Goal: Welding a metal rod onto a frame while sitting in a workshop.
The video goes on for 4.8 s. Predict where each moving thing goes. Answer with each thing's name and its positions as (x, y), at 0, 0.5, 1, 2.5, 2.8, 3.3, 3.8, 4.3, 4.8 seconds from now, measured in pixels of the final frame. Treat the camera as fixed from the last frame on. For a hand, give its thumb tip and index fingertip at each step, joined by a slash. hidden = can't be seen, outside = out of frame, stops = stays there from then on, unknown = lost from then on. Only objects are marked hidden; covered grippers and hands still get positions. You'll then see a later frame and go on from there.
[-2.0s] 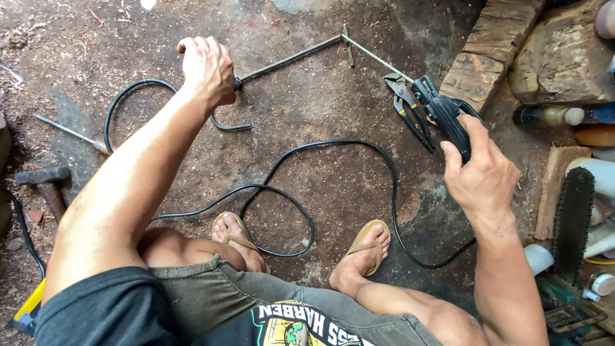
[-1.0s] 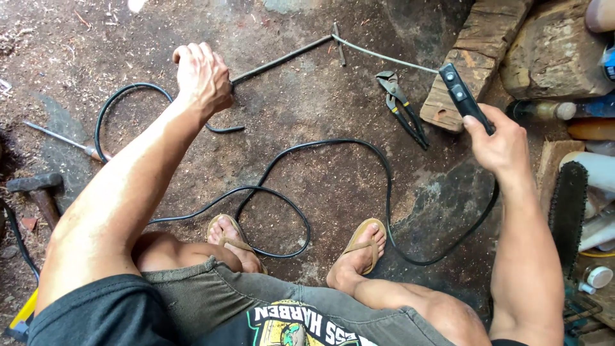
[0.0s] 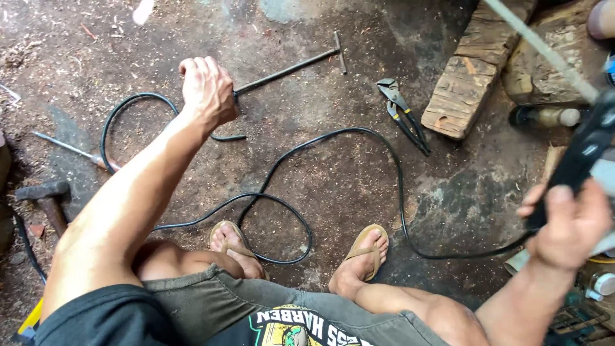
black electrode holder with welding rod: (579, 154) (451, 178) (321, 143) (323, 139) (324, 138) (321, 138) (326, 139) (320, 140) (319, 140)
left hand: (223, 93)/(207, 80) (213, 90)/(194, 57) (220, 100)/(189, 44) (215, 77)/(194, 54) (203, 68)/(193, 52) (216, 80)/(192, 49) (206, 72)/(191, 57) stops
right hand: (560, 187)/(556, 181) (442, 212)/(464, 188) (338, 173)/(332, 151) (337, 172)/(333, 148) (337, 170)/(333, 146) (337, 171)/(331, 145) (340, 172)/(337, 148) (334, 171)/(329, 147) (334, 172)/(329, 148)

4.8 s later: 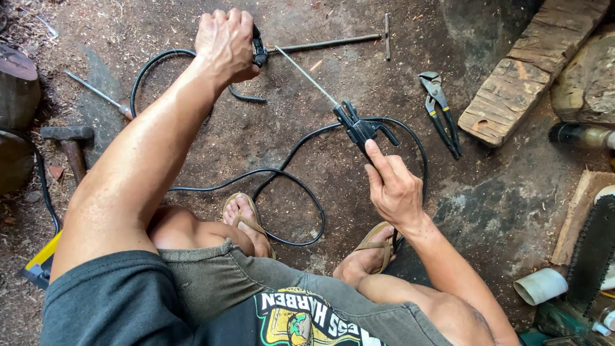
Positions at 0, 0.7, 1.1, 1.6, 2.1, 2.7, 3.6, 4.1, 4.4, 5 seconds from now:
black electrode holder with welding rod: (358, 131) (358, 131) (376, 125) (361, 129) (356, 132) (372, 126) (364, 129) (379, 122) (364, 128) (384, 124)
left hand: (246, 43)/(235, 21) (252, 53)/(236, 18) (246, 56)/(236, 25) (257, 58)/(237, 22) (245, 44)/(236, 22) (243, 39)/(237, 21) (260, 68)/(236, 23) (250, 55)/(238, 25) (244, 35)/(239, 20) (261, 68)/(238, 24)
right hand: (367, 167)/(369, 141) (367, 167)/(368, 142) (381, 163)/(387, 134) (369, 166)/(370, 140) (365, 169)/(366, 142) (379, 165)/(384, 137) (372, 166)/(374, 139) (383, 161)/(390, 132) (372, 165)/(376, 138) (387, 163)/(394, 135)

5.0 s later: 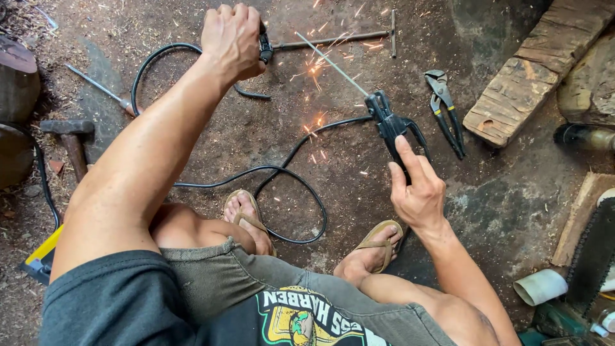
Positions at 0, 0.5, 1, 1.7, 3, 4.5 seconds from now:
black electrode holder with welding rod: (389, 125) (368, 129) (362, 130) (364, 131) (368, 129) (369, 135)
left hand: (264, 64)/(241, 19) (256, 45)/(239, 18) (252, 44)/(239, 16) (244, 35)/(238, 21) (251, 50)/(242, 19) (246, 57)/(243, 34)
right hand: (392, 164)/(400, 136) (377, 166)/(379, 141) (371, 166)/(373, 141) (373, 166)/(374, 142) (375, 166)/(378, 139) (377, 171)/(380, 145)

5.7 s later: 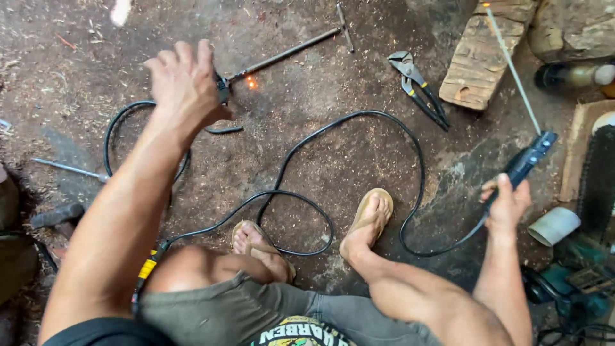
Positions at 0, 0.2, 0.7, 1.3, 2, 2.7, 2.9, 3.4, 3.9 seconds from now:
black electrode holder with welding rod: (524, 163) (496, 133) (455, 68) (450, 75) stops
left hand: (234, 114)/(196, 42) (243, 111)/(209, 31) (246, 99)/(221, 38) (240, 95)/(224, 46) (237, 100)/(226, 52) (236, 99)/(225, 58) (238, 98)/(229, 55) (238, 101)/(227, 56) (239, 103)/(229, 49)
right hand: (503, 173)/(505, 175) (476, 142)/(479, 145) (436, 78)/(455, 58) (363, 64)/(368, 54) (359, 57)/(360, 56) (356, 57)/(359, 61) (357, 57)/(359, 61) (358, 58)/(360, 60) (354, 61)/(361, 62)

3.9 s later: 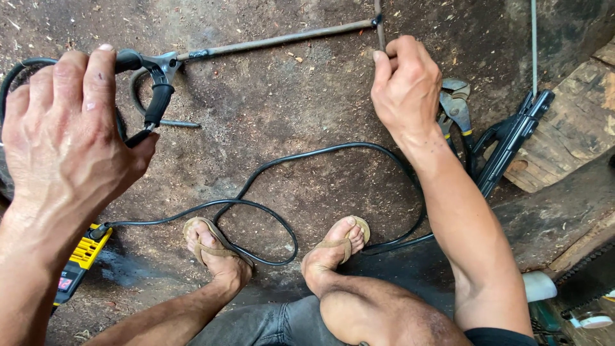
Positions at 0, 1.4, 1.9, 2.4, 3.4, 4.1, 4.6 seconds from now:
short metal rod: (380, 22) (382, 17) (381, 14) (385, 14) (422, 75) (390, 5) (390, 2)
left hand: (144, 136)/(103, 45) (145, 134)/(110, 53) (145, 133)/(108, 53) (161, 145)/(113, 47) (165, 153)/(98, 53) (163, 132)/(109, 31) (163, 130)/(111, 31)
right hand: (379, 51)/(389, 58) (375, 46)/(384, 49) (373, 46)/(383, 49) (373, 46)/(388, 42) (409, 108)/(408, 106) (383, 34)/(391, 38) (380, 32)/(390, 34)

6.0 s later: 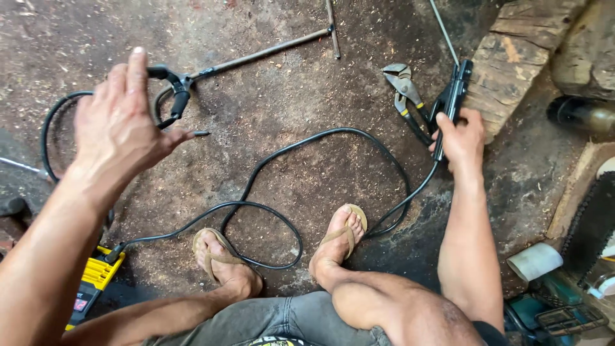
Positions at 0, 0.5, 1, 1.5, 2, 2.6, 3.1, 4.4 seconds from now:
black electrode holder with welding rod: (452, 106) (511, 188) (441, 197) (431, 188) (428, 185) (424, 182) (431, 178) (386, 216)
left hand: (188, 135)/(129, 46) (181, 117)/(136, 46) (177, 111)/(136, 45) (180, 110)/(137, 48) (180, 109)/(136, 50) (180, 110)/(138, 49) (180, 112)/(135, 48) (180, 115)/(139, 54)
right hand: (441, 114)/(455, 112) (476, 226)/(522, 207) (427, 236)/(459, 215) (421, 227)/(447, 207) (418, 222)/(442, 202) (415, 221)/(437, 200) (419, 219)/(444, 194) (395, 251)/(414, 239)

